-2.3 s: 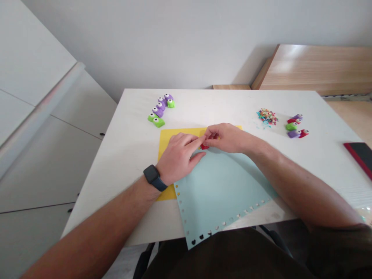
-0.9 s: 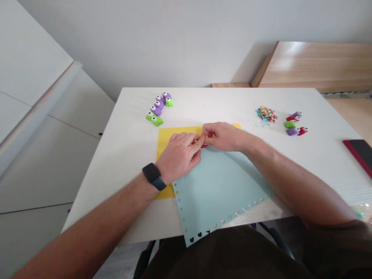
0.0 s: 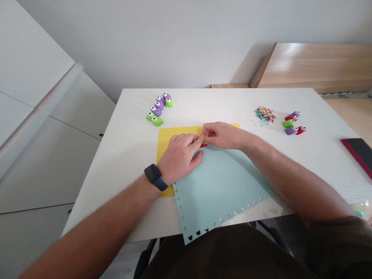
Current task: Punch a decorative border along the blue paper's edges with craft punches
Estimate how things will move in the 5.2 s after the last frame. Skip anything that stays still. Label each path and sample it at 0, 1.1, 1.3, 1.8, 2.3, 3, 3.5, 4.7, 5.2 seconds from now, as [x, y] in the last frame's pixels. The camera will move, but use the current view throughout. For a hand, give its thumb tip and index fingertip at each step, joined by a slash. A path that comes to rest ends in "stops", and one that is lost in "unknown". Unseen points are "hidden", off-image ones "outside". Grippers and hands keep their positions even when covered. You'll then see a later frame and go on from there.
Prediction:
red craft punch with a googly eye: [204, 143] [201, 139] [201, 139] [199, 140] [199, 140] [198, 138] stops
left hand: [202, 153]/[207, 137] [199, 152]/[198, 136] [198, 151]/[197, 136] [194, 147]/[198, 137] [193, 146]/[195, 135] stops

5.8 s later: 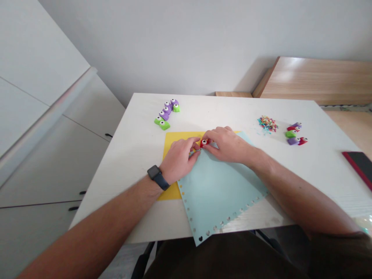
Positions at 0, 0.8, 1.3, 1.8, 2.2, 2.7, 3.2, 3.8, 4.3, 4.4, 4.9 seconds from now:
right hand: [205, 145]/[205, 143] [205, 145]/[205, 143] [203, 145]/[207, 143] [205, 144]/[203, 141] [207, 143]/[202, 141] [209, 142]/[202, 141] [210, 141]/[203, 141] [208, 141]/[204, 140] [208, 140]/[205, 139] [207, 140]/[205, 139] [204, 135]/[206, 138]

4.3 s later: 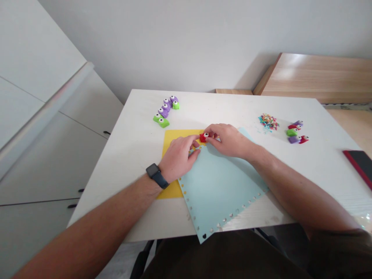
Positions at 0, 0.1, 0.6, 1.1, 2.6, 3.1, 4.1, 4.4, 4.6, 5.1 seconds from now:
left hand: [197, 151]/[200, 139] [197, 150]/[200, 139] [199, 147]/[198, 137] [202, 147]/[198, 137] [195, 145]/[196, 147] [194, 145]/[195, 148] [196, 144]/[198, 147] [194, 144]/[196, 148] [195, 144]/[196, 147] [193, 143]/[194, 145]
right hand: [208, 138]/[205, 137] [207, 138]/[205, 137] [204, 133]/[206, 136] [203, 133]/[206, 143] [200, 136]/[206, 145] [199, 136]/[206, 145] [199, 136]/[206, 145] [198, 136]/[206, 146] [198, 137]/[206, 147] [200, 133]/[206, 145]

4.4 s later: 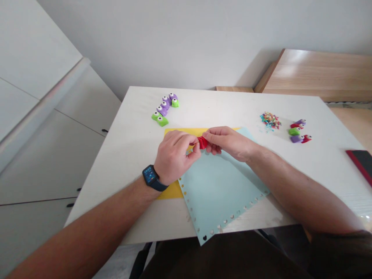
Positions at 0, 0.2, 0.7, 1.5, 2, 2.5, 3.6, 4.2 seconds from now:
red craft punch with a googly eye: [203, 143] [202, 143] [202, 142] [203, 141] [203, 141] [203, 143] [206, 135] [299, 107]
left hand: [194, 144]/[196, 147] [195, 144]/[196, 147] [193, 143]/[194, 144] [195, 142]/[196, 144] [195, 143]/[196, 145] [195, 144]/[196, 146] [190, 142]/[189, 142] [255, 129]/[252, 130]
right hand: [198, 136]/[206, 146] [198, 136]/[206, 146] [200, 132]/[207, 145] [200, 131]/[207, 144] [200, 132]/[206, 145] [198, 134]/[206, 147] [206, 125]/[213, 140] [314, 99]/[299, 112]

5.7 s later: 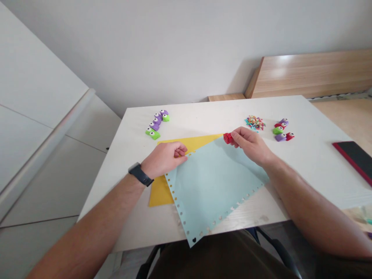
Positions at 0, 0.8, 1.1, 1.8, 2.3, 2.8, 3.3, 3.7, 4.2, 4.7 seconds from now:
red craft punch with a googly eye: [228, 138] [225, 144] [224, 146] [221, 149] [218, 152] [216, 153] [216, 153] [213, 154] [199, 158] [197, 158]
left hand: [188, 157]/[186, 154] [190, 155]/[192, 156] [191, 153]/[192, 154] [193, 154]/[194, 151] [194, 155]/[195, 151] [195, 153]/[195, 151] [195, 150]/[194, 149] [195, 150]/[194, 149] [194, 153]/[195, 148] [193, 154]/[195, 148]
right hand: [232, 132]/[230, 140] [227, 141]/[227, 147] [226, 143]/[226, 148] [223, 146]/[223, 151] [220, 150]/[221, 154] [219, 151]/[220, 155] [218, 152]/[219, 155] [215, 154]/[216, 154] [200, 162]/[198, 157] [197, 162]/[196, 158]

